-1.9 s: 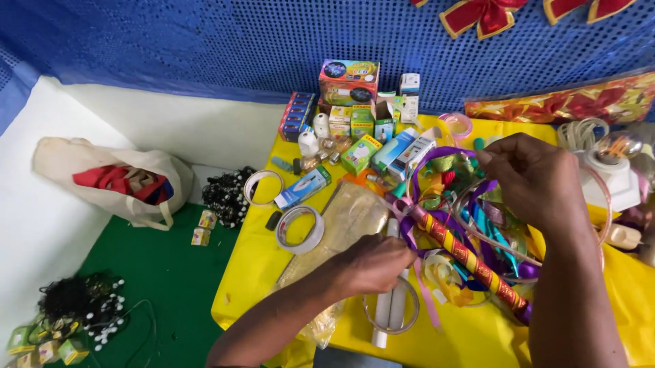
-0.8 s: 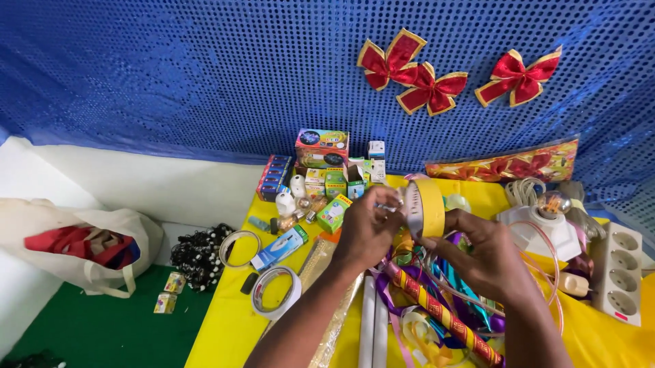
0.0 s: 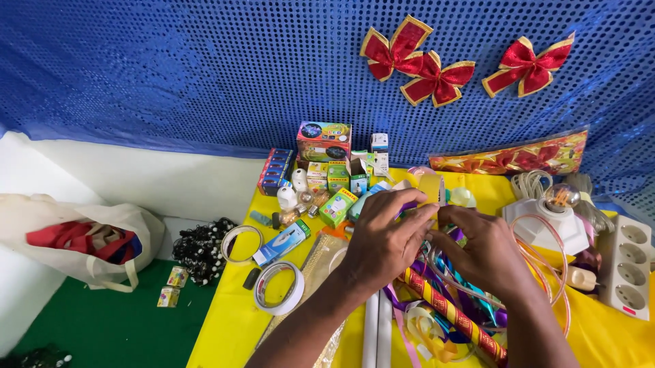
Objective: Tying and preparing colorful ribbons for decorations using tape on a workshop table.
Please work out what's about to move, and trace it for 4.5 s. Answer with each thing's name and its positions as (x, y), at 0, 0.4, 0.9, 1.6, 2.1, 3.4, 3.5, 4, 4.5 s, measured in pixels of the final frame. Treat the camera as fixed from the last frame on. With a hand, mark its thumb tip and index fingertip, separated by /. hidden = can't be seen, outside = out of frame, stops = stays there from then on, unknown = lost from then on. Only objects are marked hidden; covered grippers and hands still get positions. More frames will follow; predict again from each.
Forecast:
yellow tape roll: (431, 198) (426, 200) (419, 201) (409, 202) (403, 199) (415, 198) (415, 198) (412, 196) (418, 192)
left hand: (429, 219)/(442, 204) (426, 218)/(428, 208) (408, 203)/(413, 186) (411, 204)/(409, 203) (421, 210)/(422, 207) (402, 201)/(414, 200) (401, 200)/(414, 201) (408, 204)/(417, 202) (431, 218)/(432, 202)
right hand: (430, 233)/(435, 227) (426, 233)/(429, 229) (432, 230)/(429, 204) (450, 209)/(448, 206) (435, 207)/(428, 208) (449, 202)/(448, 194) (446, 204)/(445, 194) (439, 206)/(438, 201) (453, 201)/(454, 207)

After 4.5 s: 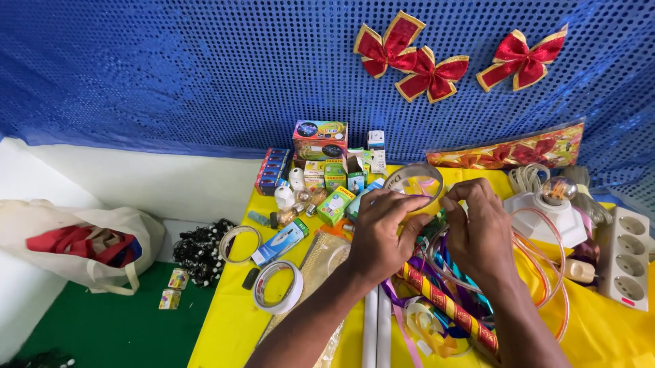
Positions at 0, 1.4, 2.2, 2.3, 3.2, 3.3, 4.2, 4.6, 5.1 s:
yellow tape roll: (414, 189) (409, 183) (423, 209) (421, 216) (420, 185) (421, 185) (421, 183) (417, 185) (423, 187)
left hand: (428, 215)/(429, 198) (425, 212)/(411, 200) (396, 203)/(389, 212) (409, 206)/(414, 186) (419, 208)/(423, 202) (423, 211)/(425, 206) (429, 210)/(424, 202) (414, 199)/(413, 189) (412, 200)/(414, 196)
right hand: (450, 197)/(452, 203) (443, 199)/(441, 200) (457, 197)/(446, 201) (450, 200)/(441, 206) (431, 201)/(429, 191) (435, 200)/(432, 193) (428, 200)/(428, 189) (425, 207)/(419, 195) (429, 208)/(420, 200)

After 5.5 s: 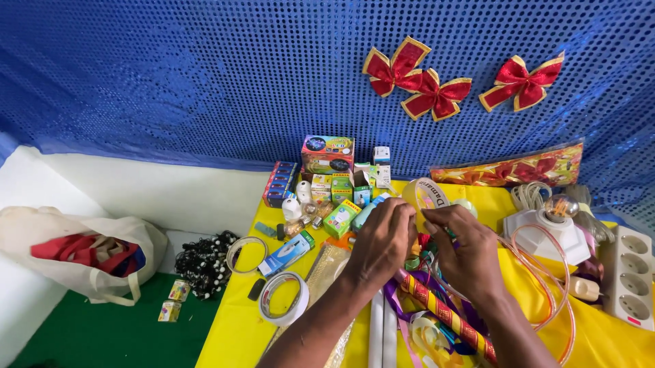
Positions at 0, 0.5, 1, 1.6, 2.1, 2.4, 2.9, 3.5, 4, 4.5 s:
yellow tape roll: (426, 204) (426, 206) (426, 204) (420, 214) (417, 222) (420, 216) (408, 204) (410, 210) (409, 212) (417, 218)
left hand: (415, 214)/(412, 215) (409, 216)/(410, 216) (424, 222)/(418, 216) (407, 213)/(402, 221) (394, 218)/(392, 229) (379, 187)/(389, 191) (418, 213)/(417, 213) (431, 229)/(433, 218) (429, 232)/(430, 220) (422, 239)/(433, 229)
right hand: (429, 223)/(421, 215) (435, 226)/(423, 221) (437, 222)/(426, 215) (430, 231)/(420, 225) (434, 240)/(419, 237) (444, 231)/(430, 223) (431, 226)/(428, 214) (430, 228)/(434, 213) (439, 220)/(438, 218) (441, 225)/(438, 221)

